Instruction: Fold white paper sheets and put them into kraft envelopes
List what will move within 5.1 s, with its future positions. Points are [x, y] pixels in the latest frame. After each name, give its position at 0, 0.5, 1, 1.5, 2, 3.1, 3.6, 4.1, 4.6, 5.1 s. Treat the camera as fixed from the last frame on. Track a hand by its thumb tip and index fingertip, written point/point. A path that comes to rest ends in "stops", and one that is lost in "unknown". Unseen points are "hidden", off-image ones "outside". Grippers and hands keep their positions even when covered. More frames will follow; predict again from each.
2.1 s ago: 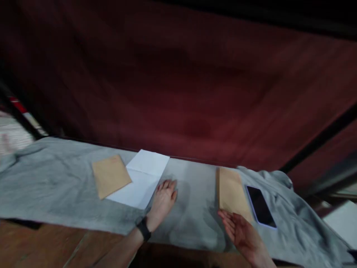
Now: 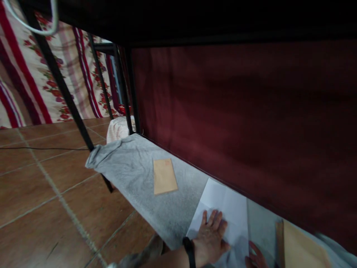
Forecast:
white paper sheet: [222, 221] [223, 215] [222, 216] [223, 217] [223, 218] [223, 217] [222, 213] stops
left hand: [234, 249]/[229, 224] [232, 253]/[229, 230] [227, 244]/[229, 225] [215, 227]/[217, 212] [210, 218]/[209, 203] [217, 214]/[223, 203] [219, 201]/[223, 193] [219, 197]/[221, 188] [213, 194]/[211, 184] [221, 203]/[224, 194]

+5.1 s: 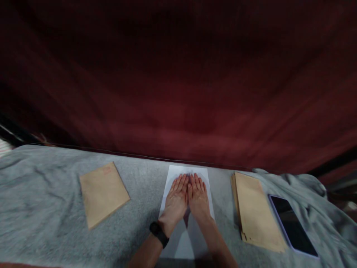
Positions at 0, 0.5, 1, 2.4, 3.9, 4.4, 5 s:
left hand: [185, 190]/[187, 178] [181, 192]/[178, 180] [180, 198]/[177, 183] [181, 223]/[180, 203] [187, 222]/[189, 203] [185, 209]/[190, 195] [190, 190]/[191, 180]
right hand: [192, 187]/[193, 177] [192, 190]/[195, 179] [200, 196]/[204, 185] [196, 221]/[201, 203] [191, 219]/[193, 201] [190, 210]/[190, 196] [193, 206]/[192, 192]

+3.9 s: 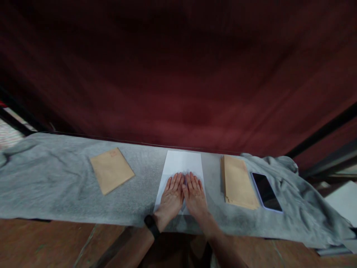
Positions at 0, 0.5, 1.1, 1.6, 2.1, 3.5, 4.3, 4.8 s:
left hand: [181, 190]/[184, 177] [181, 182]/[185, 172] [184, 168]/[186, 161] [182, 162]/[179, 155] [186, 169]/[187, 162] [179, 194]/[181, 181] [179, 201]/[181, 186] [177, 201]/[175, 184]
right hand: [185, 187]/[187, 176] [185, 182]/[185, 172] [186, 179]/[186, 170] [189, 183]/[189, 172] [189, 178]/[188, 169] [191, 194]/[191, 182] [185, 196]/[186, 182] [194, 194]/[196, 180]

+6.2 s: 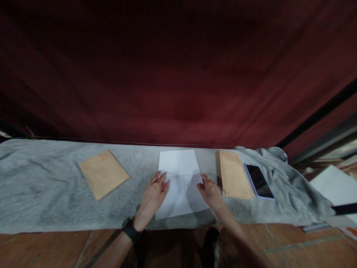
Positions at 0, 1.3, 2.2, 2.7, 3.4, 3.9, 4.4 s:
white paper sheet: [180, 178] [182, 187] [180, 185] [183, 185] [183, 185] [183, 169] [184, 172]
left hand: [166, 183]/[164, 175] [178, 174]/[182, 164] [165, 174]/[166, 165] [147, 202]/[164, 183] [159, 198]/[167, 182] [165, 178]/[165, 180] [165, 181]/[161, 183]
right hand: [201, 185]/[202, 175] [181, 166]/[179, 160] [196, 167]/[197, 159] [210, 192]/[198, 177] [209, 196]/[199, 179] [203, 178]/[201, 179] [203, 181]/[203, 179]

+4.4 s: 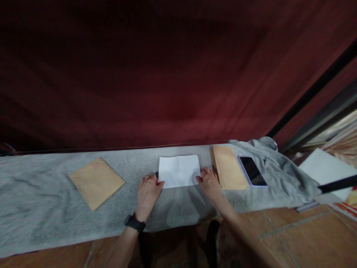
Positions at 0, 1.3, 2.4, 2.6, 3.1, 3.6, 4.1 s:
left hand: [161, 182]/[158, 185] [180, 172]/[180, 163] [180, 171]/[182, 162] [178, 170]/[180, 161] [179, 169]/[177, 161] [178, 179]/[178, 168] [177, 188]/[182, 178]
right hand: [199, 178]/[199, 176] [184, 172]/[184, 164] [181, 167]/[180, 161] [181, 166]/[181, 160] [183, 166]/[185, 158] [182, 168]/[185, 159] [180, 171]/[182, 161]

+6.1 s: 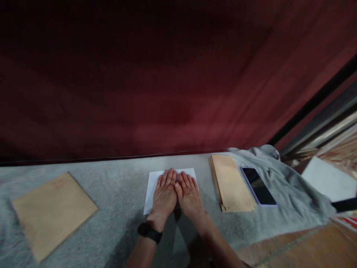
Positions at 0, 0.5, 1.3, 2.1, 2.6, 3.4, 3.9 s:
left hand: [173, 186]/[175, 174] [172, 185]/[175, 174] [165, 189]/[160, 177] [177, 202]/[181, 183] [181, 205]/[179, 187] [163, 194]/[156, 182] [154, 188]/[149, 179]
right hand: [177, 186]/[178, 176] [178, 186]/[179, 175] [184, 186]/[190, 174] [172, 192]/[171, 180] [177, 188]/[176, 178] [187, 186]/[190, 174] [174, 197]/[176, 181]

